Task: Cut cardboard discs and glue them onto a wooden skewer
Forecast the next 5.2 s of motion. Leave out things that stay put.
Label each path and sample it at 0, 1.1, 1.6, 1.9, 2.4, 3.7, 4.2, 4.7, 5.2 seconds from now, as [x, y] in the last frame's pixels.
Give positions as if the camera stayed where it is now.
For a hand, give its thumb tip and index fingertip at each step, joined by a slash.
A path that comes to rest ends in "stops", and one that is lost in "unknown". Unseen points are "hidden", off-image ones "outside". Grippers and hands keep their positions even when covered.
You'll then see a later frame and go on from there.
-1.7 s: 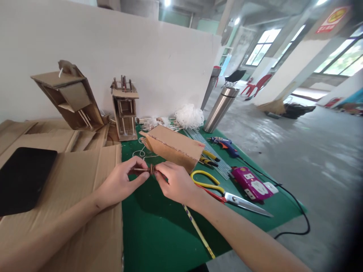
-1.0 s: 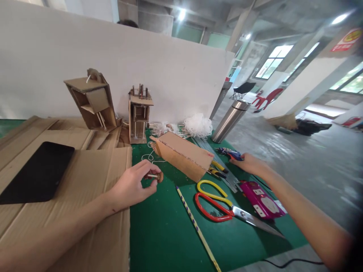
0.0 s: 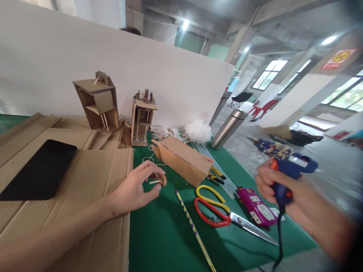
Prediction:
blue hot glue gun: [285, 166] [214, 190] [212, 196] [210, 195] [205, 194] stops
left hand: [158, 185]/[165, 177] [165, 176]/[165, 170] [165, 177]/[166, 171] [167, 179]/[167, 172] [167, 182]/[167, 174] [168, 184]/[166, 176] [169, 185]/[168, 174] [168, 185]/[167, 180] [169, 186]/[168, 178]
right hand: [258, 172]/[267, 176] [193, 193]/[191, 202] [190, 202]/[197, 215] [188, 202]/[201, 220] [185, 202]/[199, 217] [189, 206]/[205, 224] [188, 206]/[203, 222] [189, 206]/[204, 223] [189, 206]/[202, 219]

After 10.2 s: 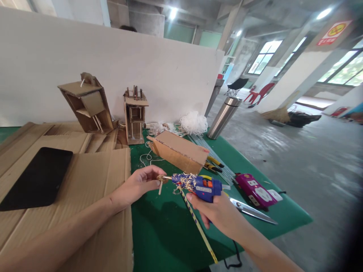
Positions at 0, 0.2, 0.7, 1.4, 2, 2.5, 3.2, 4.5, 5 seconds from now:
right hand: [186, 195]/[198, 206] [186, 194]/[198, 206] [189, 197]/[200, 207] [191, 199]/[196, 205] [190, 200]/[198, 207] [192, 200]/[198, 207] [190, 199]/[199, 206] [188, 195]/[200, 207] [187, 198]/[203, 209]

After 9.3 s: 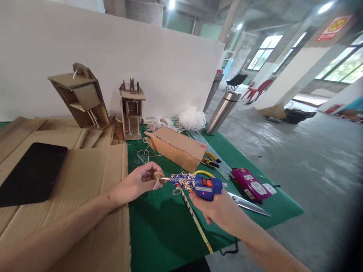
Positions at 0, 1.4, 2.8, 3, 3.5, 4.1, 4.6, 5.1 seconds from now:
right hand: [190, 199]/[200, 207] [190, 198]/[197, 204] [186, 193]/[197, 204] [185, 192]/[201, 204] [186, 194]/[204, 208] [188, 195]/[205, 208] [187, 197]/[201, 207] [188, 194]/[208, 212]

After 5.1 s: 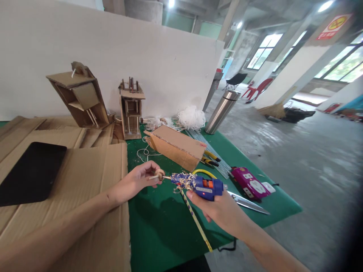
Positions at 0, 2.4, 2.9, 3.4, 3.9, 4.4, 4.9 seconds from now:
blue hot glue gun: [201, 185] [229, 143] [230, 145] stops
right hand: [187, 193]/[207, 211] [208, 142]/[209, 139] [208, 143]/[209, 139] [208, 144]/[209, 139] [214, 137]/[215, 134] [213, 139]/[214, 135] [215, 136]/[216, 134]

